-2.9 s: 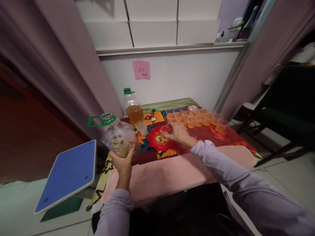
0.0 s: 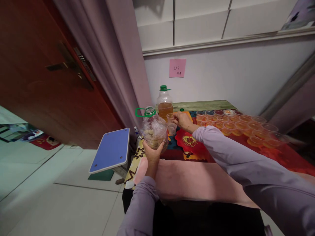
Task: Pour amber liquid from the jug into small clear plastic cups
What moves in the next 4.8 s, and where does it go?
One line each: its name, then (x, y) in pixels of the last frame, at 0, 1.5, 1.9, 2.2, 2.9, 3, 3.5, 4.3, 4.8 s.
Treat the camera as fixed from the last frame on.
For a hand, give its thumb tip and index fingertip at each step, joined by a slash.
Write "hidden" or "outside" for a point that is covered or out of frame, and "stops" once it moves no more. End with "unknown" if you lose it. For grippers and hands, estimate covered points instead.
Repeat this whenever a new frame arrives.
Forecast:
open clear plastic jug with green handle: (154, 130) (156, 131) (165, 140) (171, 143) (159, 154) (158, 153) (158, 149) (162, 146) (162, 146)
small clear plastic cup: (171, 119) (190, 137) stops
left hand: (163, 143)/(149, 139) (162, 143)/(147, 137) (165, 156)/(150, 140) (166, 162)/(153, 143) (142, 157)/(129, 147) (133, 157)/(136, 152) (139, 152)/(139, 151) (146, 144)/(144, 144) (148, 142)/(146, 143)
right hand: (173, 120)/(173, 119) (215, 158)/(212, 159) (193, 158)/(189, 150) (183, 133)/(178, 132) (179, 133)/(173, 133) (179, 133)/(173, 134) (184, 131)/(174, 134) (185, 137)/(179, 136) (186, 137)/(180, 136)

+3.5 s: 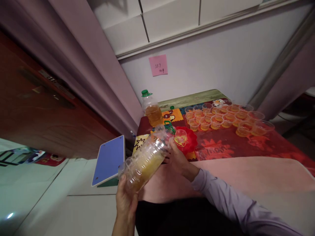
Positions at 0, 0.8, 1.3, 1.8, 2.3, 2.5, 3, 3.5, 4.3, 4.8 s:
open clear plastic jug with green handle: (146, 162) (149, 157) stops
left hand: (126, 171)/(129, 166) (131, 161)/(133, 158) (133, 159)/(134, 157) (134, 158)/(134, 157) (135, 158)/(134, 156) (135, 157)/(134, 155) (135, 157)/(132, 156) (134, 157)/(133, 155) stops
right hand: (169, 139)/(162, 141) (171, 144)/(168, 142) stops

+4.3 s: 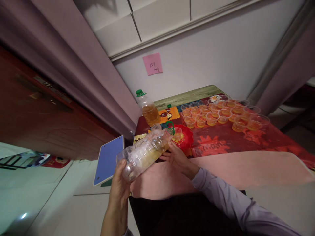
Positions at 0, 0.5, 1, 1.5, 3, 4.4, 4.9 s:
open clear plastic jug with green handle: (145, 155) (145, 154) (145, 154) (145, 150) (139, 152) stops
small clear plastic cup: (178, 136) (178, 136) (178, 136) (178, 136) (187, 129) (226, 125) (226, 125)
left hand: (127, 158)/(127, 156) (127, 159)/(127, 157) (128, 158)/(128, 155) (127, 164)/(134, 156) (122, 171)/(131, 156) (125, 171)/(136, 161) (126, 171)/(137, 161)
right hand: (167, 141)/(163, 138) (168, 141)/(162, 138) (168, 141)/(162, 139) (163, 141)/(163, 134) (183, 132)/(190, 124) (158, 133)/(154, 131) (159, 131)/(157, 132)

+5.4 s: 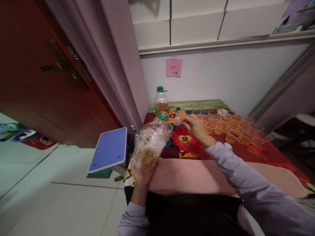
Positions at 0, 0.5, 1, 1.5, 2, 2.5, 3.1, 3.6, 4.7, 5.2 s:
open clear plastic jug with green handle: (150, 144) (153, 148) (156, 151) (160, 148) (161, 146) stops
small clear plastic cup: (180, 118) (185, 137) stops
left hand: (131, 159)/(145, 153) (131, 159)/(138, 153) (136, 156)/(136, 153) (143, 149)/(140, 146) (148, 147)/(142, 144) (146, 146)/(142, 143) (147, 145)/(142, 142) (146, 145)/(141, 141) stops
right hand: (183, 123)/(181, 124) (189, 141)/(188, 134) (180, 149)/(177, 138) (182, 148)/(179, 138) (182, 148)/(180, 138) (182, 147)/(180, 138) stops

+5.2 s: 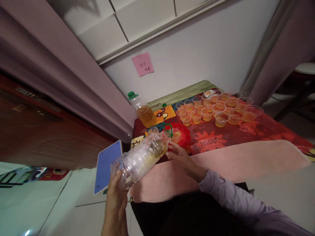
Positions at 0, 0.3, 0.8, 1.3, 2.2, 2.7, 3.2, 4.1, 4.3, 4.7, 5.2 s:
open clear plastic jug with green handle: (141, 159) (141, 160) (142, 159) (143, 152) (134, 156) (135, 154) stops
small clear plastic cup: (175, 136) (175, 136) (175, 136) (173, 136) (183, 123) (208, 121) (208, 120) (209, 123) stops
small clear plastic cup: (154, 132) (154, 132) (154, 132) (154, 132) (154, 132) (154, 132) (154, 132) (154, 135) (154, 135) (149, 127) (152, 131)
left hand: (122, 167)/(121, 161) (121, 168)/(121, 162) (122, 168)/(123, 162) (124, 171)/(135, 161) (120, 176)/(132, 161) (120, 178)/(130, 161) (122, 179)/(130, 162) (125, 177)/(133, 166) stops
right hand: (165, 154)/(164, 141) (165, 154)/(163, 141) (165, 153)/(164, 141) (170, 133)/(171, 123) (178, 130)/(184, 122) (203, 125)/(208, 117) (200, 123)/(205, 114) (158, 134)/(157, 134) (158, 133)/(156, 133) (151, 125)/(152, 125) (155, 129)/(154, 129)

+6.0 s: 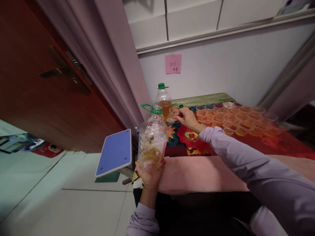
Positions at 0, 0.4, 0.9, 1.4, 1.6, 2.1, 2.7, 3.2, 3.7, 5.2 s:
open clear plastic jug with green handle: (153, 141) (153, 141) (158, 143) (166, 147) (166, 145) (166, 142) stops
small clear plastic cup: (173, 115) (190, 126) (194, 133) stops
left hand: (137, 162)/(149, 152) (137, 161)/(148, 153) (138, 160)/(149, 153) (145, 156)/(146, 152) (147, 151)/(145, 148) (151, 143)/(144, 142) (155, 139)/(147, 138) (155, 139)/(146, 138) (155, 138)/(146, 138) (157, 138)/(147, 138)
right hand: (175, 117)/(177, 117) (193, 127)/(193, 126) (199, 133)/(201, 124) (188, 143)/(186, 136) (188, 143)/(184, 137) (190, 142)/(185, 136) stops

